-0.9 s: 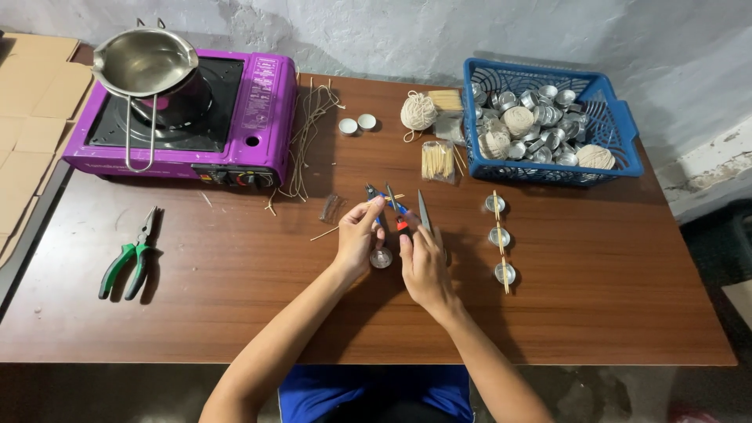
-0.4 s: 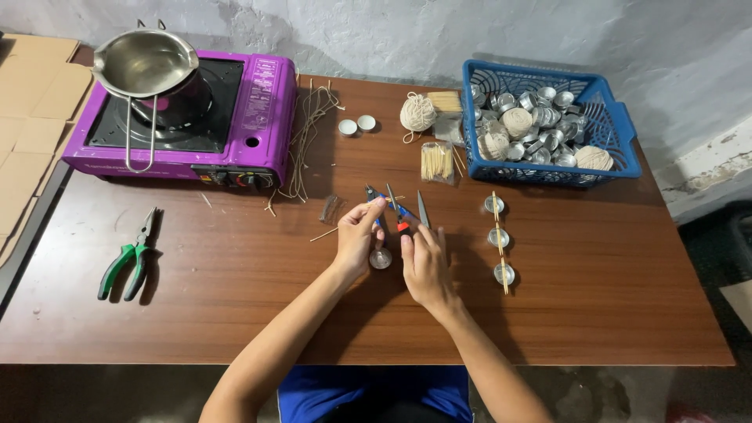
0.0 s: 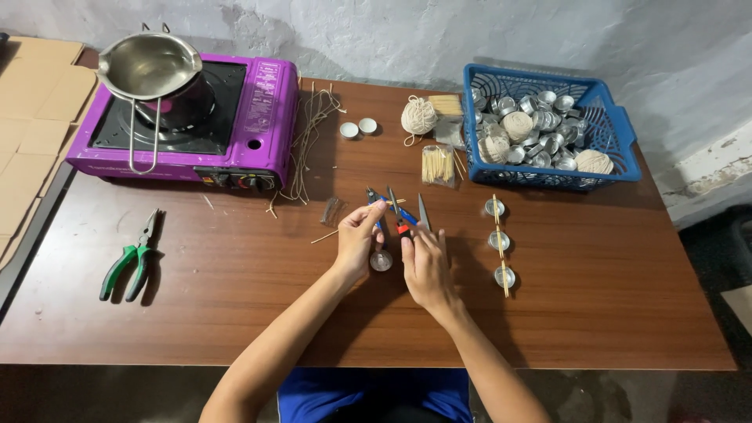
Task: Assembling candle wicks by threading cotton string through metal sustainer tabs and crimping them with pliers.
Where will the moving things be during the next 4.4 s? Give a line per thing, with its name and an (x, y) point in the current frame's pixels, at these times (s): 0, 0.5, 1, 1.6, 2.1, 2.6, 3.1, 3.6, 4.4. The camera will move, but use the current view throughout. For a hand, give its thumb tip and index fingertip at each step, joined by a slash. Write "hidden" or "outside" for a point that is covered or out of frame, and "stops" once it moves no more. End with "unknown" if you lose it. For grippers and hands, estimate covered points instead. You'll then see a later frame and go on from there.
red-handled needle-nose pliers: (403, 226) (403, 226) (403, 226) (403, 226) (405, 227) (404, 227) (429, 215) (444, 217) (442, 214)
short wick with metal tab: (394, 202) (395, 203) (395, 202) (396, 203) (395, 204) (396, 204) (381, 195) (373, 190) hidden
left hand: (384, 201)/(385, 207) (385, 202)/(386, 207) (386, 202)/(387, 207) (386, 203)/(388, 208) (386, 203)/(388, 208) (388, 203)/(390, 211) (371, 199)/(372, 199) (364, 190)/(364, 187) (349, 200)/(343, 195)
right hand: (402, 237)/(404, 249) (405, 238)/(407, 250) (401, 237)/(403, 244) (402, 237)/(407, 251) (406, 238)/(406, 246) (401, 238)/(405, 247) (428, 228)/(432, 239) (439, 227)/(453, 236) (423, 239)/(434, 238)

